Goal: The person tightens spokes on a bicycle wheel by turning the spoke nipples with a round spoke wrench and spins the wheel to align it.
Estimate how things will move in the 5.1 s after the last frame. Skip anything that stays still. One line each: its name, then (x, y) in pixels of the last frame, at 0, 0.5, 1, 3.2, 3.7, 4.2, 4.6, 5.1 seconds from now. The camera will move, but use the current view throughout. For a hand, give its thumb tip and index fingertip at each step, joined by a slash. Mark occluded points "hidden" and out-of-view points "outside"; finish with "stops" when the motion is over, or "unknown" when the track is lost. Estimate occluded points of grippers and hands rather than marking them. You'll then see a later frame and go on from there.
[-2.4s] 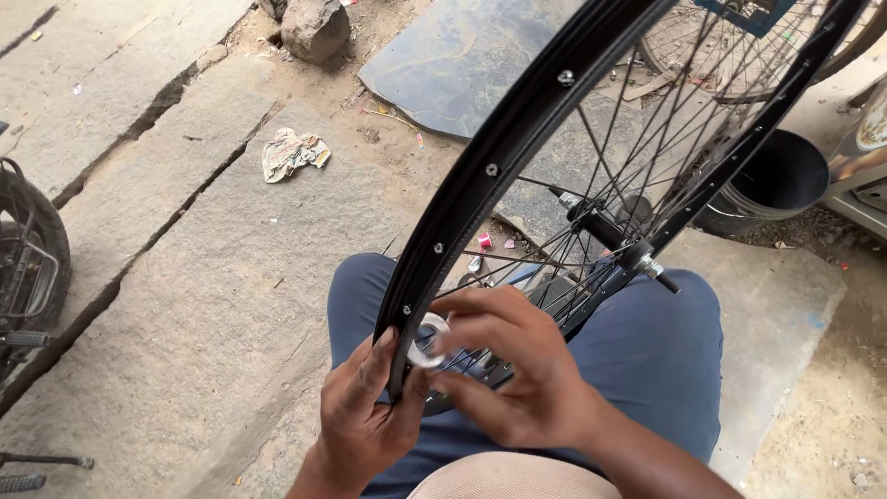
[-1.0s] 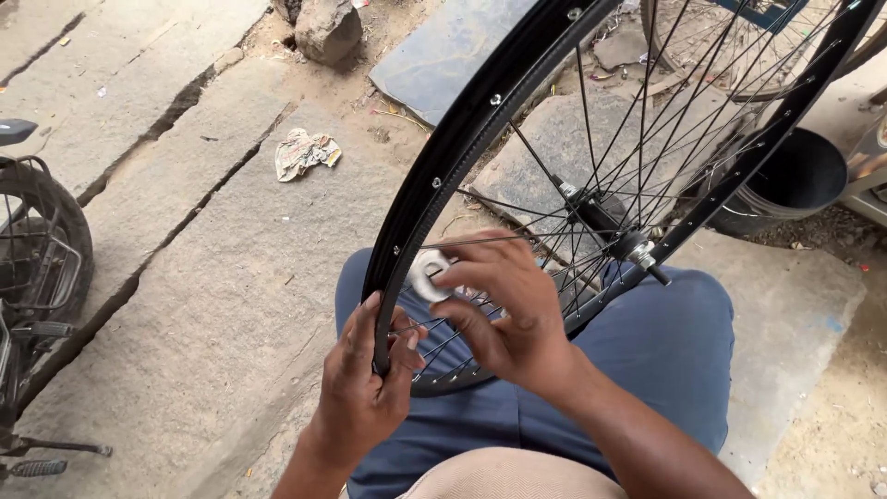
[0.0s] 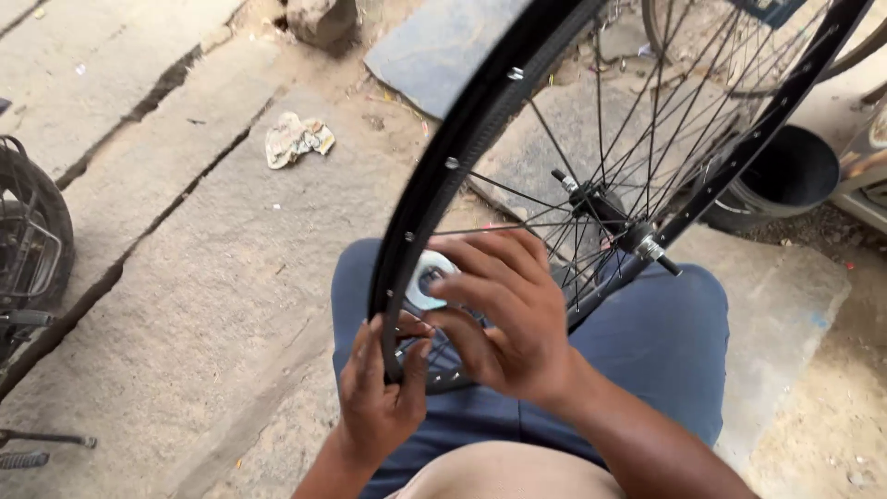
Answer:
black spoked bicycle wheel: (610, 216) (618, 226) (536, 147) hidden hidden (279, 216) (337, 121) (505, 12)
round silver spoke wrench: (431, 280) hidden hidden hidden hidden (535, 143) (540, 231) (536, 200)
left hand: (423, 342)/(378, 311) (426, 326)/(395, 291) (403, 241)/(375, 187) unknown
right hand: (429, 310)/(441, 282) (464, 325)/(448, 305) (462, 238)/(453, 205) unknown

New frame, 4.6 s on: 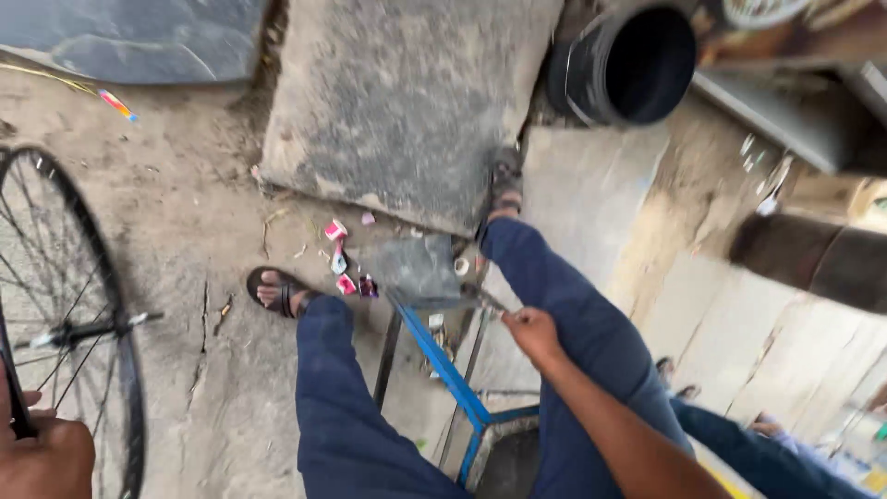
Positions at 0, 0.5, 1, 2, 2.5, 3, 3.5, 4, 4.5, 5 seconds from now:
black spoked bicycle wheel: (76, 333) (552, 297) outside outside outside outside outside outside outside outside
round silver spoke wrench: (496, 312) (502, 311) outside outside outside outside outside outside outside outside
left hand: (52, 393)/(11, 359) (436, 392)/(462, 337) outside outside outside outside outside outside outside outside
right hand: (500, 315)/(508, 328) (502, 299)/(499, 312) outside outside outside outside outside outside outside outside

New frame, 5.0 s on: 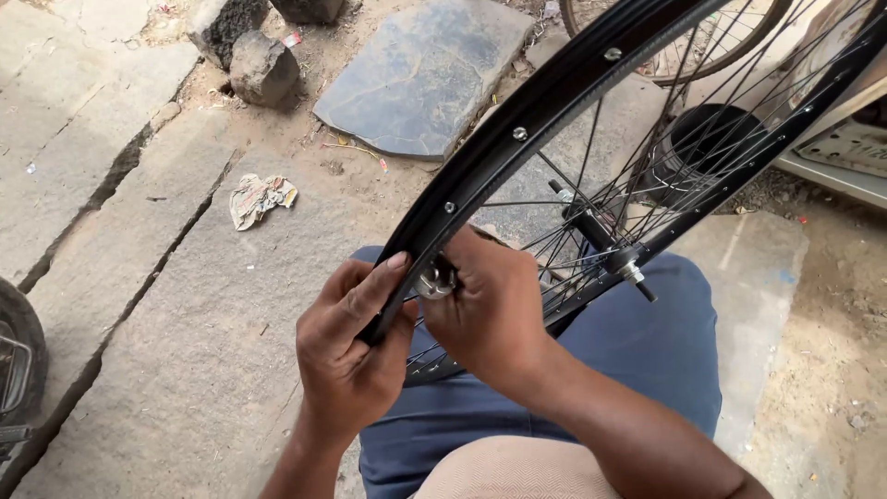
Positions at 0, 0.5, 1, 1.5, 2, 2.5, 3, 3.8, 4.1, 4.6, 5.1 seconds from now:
black spoked bicycle wheel: (596, 236) (595, 245) (599, 235) (587, 238) (570, 229) (571, 231) (566, 229) (564, 218) (552, 238) (559, 247) (562, 243)
round silver spoke wrench: (435, 280) (441, 284) (445, 267) (462, 262) (403, 282) (417, 287) (433, 276) (404, 287) (426, 302) (428, 324) (421, 313)
left hand: (410, 307)/(401, 254) (409, 305)/(398, 257) (406, 328)/(370, 287) (401, 315)/(374, 262) (388, 317)/(360, 268) (400, 348)/(354, 313) (401, 334)/(370, 283) (396, 327)/(363, 274) (407, 357)/(387, 302) (410, 354)/(389, 307) (406, 351)/(376, 304)
right hand: (416, 260)/(418, 239) (439, 305)/(412, 258) (421, 326)/(441, 253) (456, 284)/(476, 248) (406, 300)/(407, 269) (412, 313)/(418, 278) (425, 312)/(444, 280) (406, 282)/(410, 241) (418, 346)/(429, 285) (411, 319)/(407, 306) (414, 312)/(426, 298)

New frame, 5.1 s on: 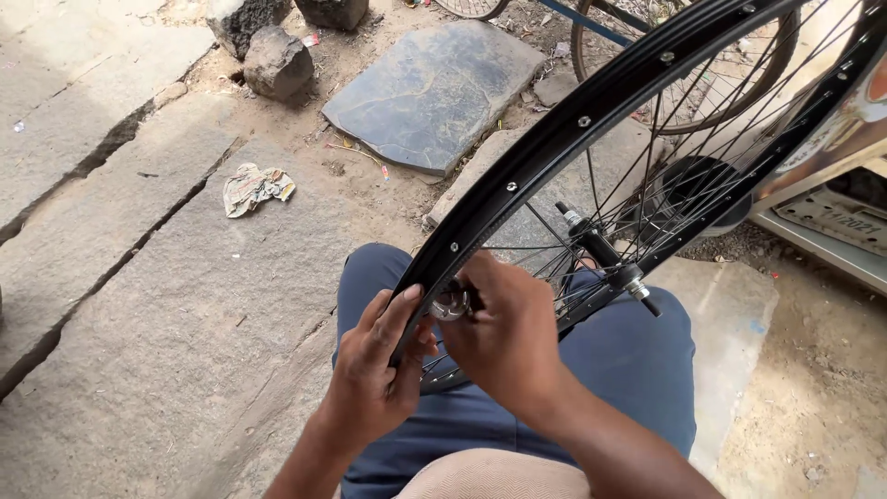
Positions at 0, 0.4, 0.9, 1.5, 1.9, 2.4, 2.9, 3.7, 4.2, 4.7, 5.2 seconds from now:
black spoked bicycle wheel: (603, 254) (621, 245) (612, 249) (614, 252) (615, 259) (613, 263) (619, 239) (626, 252) (614, 259) (613, 242) (600, 240)
round silver spoke wrench: (448, 302) (467, 272) (465, 257) (429, 286) (427, 298) (431, 303) (492, 255) (438, 307) (433, 329) (500, 303) (433, 269)
left hand: (429, 336)/(416, 283) (430, 328)/(408, 284) (424, 318)/(407, 259) (422, 323)/(404, 267) (418, 329)/(400, 276) (420, 334)/(404, 285) (429, 332)/(397, 289) (427, 337)/(406, 286) (418, 353)/(396, 308) (445, 351)/(407, 307) (428, 341)/(397, 276)
right hand: (441, 300)/(455, 288) (461, 292)/(477, 258) (459, 290)/(476, 262) (414, 291)/(423, 277) (419, 304)/(417, 280) (418, 306)/(423, 290) (478, 283)/(503, 259) (426, 306)/(433, 276) (421, 344)/(421, 300) (475, 330)/(508, 311) (447, 270)/(427, 249)

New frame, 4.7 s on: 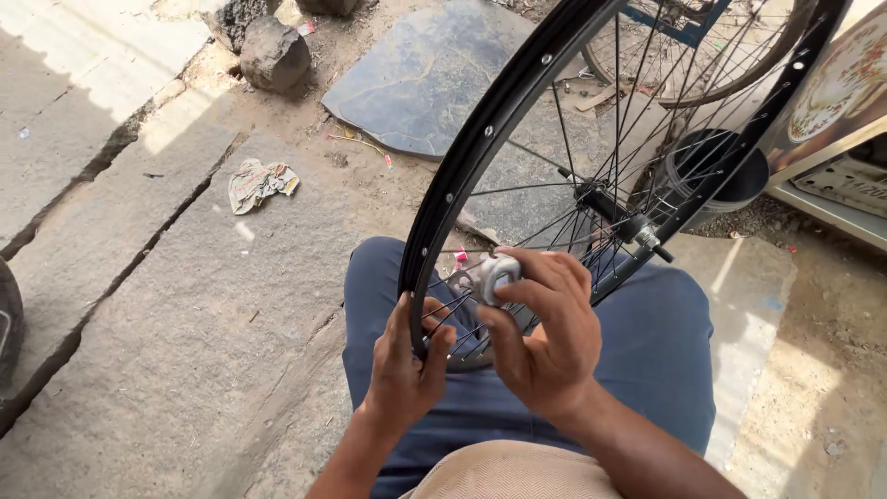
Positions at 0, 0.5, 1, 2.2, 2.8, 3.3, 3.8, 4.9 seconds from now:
black spoked bicycle wheel: (613, 213) (599, 212) (601, 216) (616, 214) (612, 216) (601, 214) (605, 233) (618, 222)
round silver spoke wrench: (498, 280) (431, 250) (419, 268) (479, 256) (451, 275) (433, 286) (437, 308) (465, 262)
left hand: (448, 332)/(407, 290) (430, 322)/(394, 258) (420, 330)/(378, 268) (439, 341)/(401, 302) (437, 331)/(400, 277) (429, 343)/(386, 291) (428, 353)/(393, 306) (439, 325)/(411, 275)
right hand: (474, 308)/(506, 287) (444, 250)/(424, 230) (409, 288)/(402, 240) (467, 294)/(486, 261) (449, 312)/(451, 263) (436, 335)/(443, 296) (433, 331)/(437, 282) (461, 268)/(482, 255)

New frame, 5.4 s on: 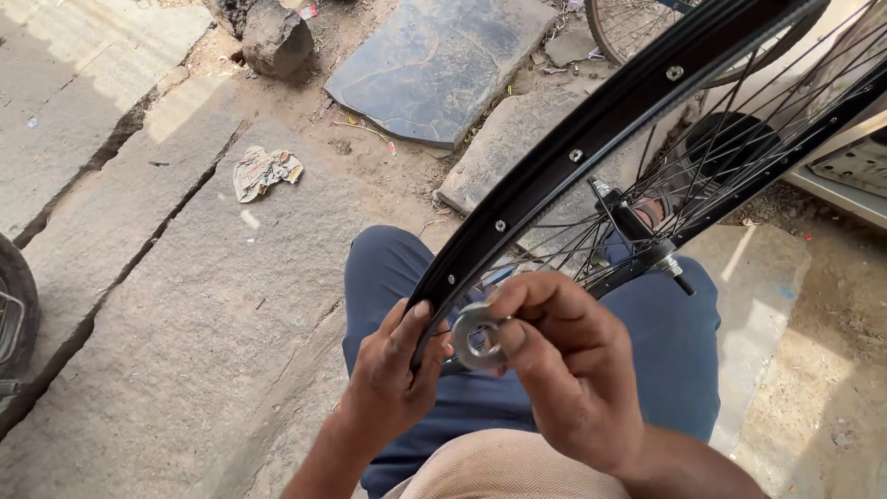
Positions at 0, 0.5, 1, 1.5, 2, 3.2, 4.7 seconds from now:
black spoked bicycle wheel: (632, 229) (614, 223) (609, 221) (617, 220) (609, 217) (612, 206) (617, 210)
round silver spoke wrench: (480, 338) (458, 287) (430, 296) (429, 302) (421, 300) (433, 281) (454, 305)
left hand: (445, 338)/(420, 297) (442, 333)/(404, 287) (430, 335)/(390, 289) (428, 336)/(386, 288) (423, 337)/(380, 290) (437, 342)/(388, 307) (450, 343)/(417, 291)
right hand: (513, 329)/(495, 309) (468, 282)/(466, 263) (436, 307)/(423, 269) (420, 306)/(430, 287) (415, 303)/(424, 285) (431, 342)/(438, 287) (448, 306)/(460, 262)

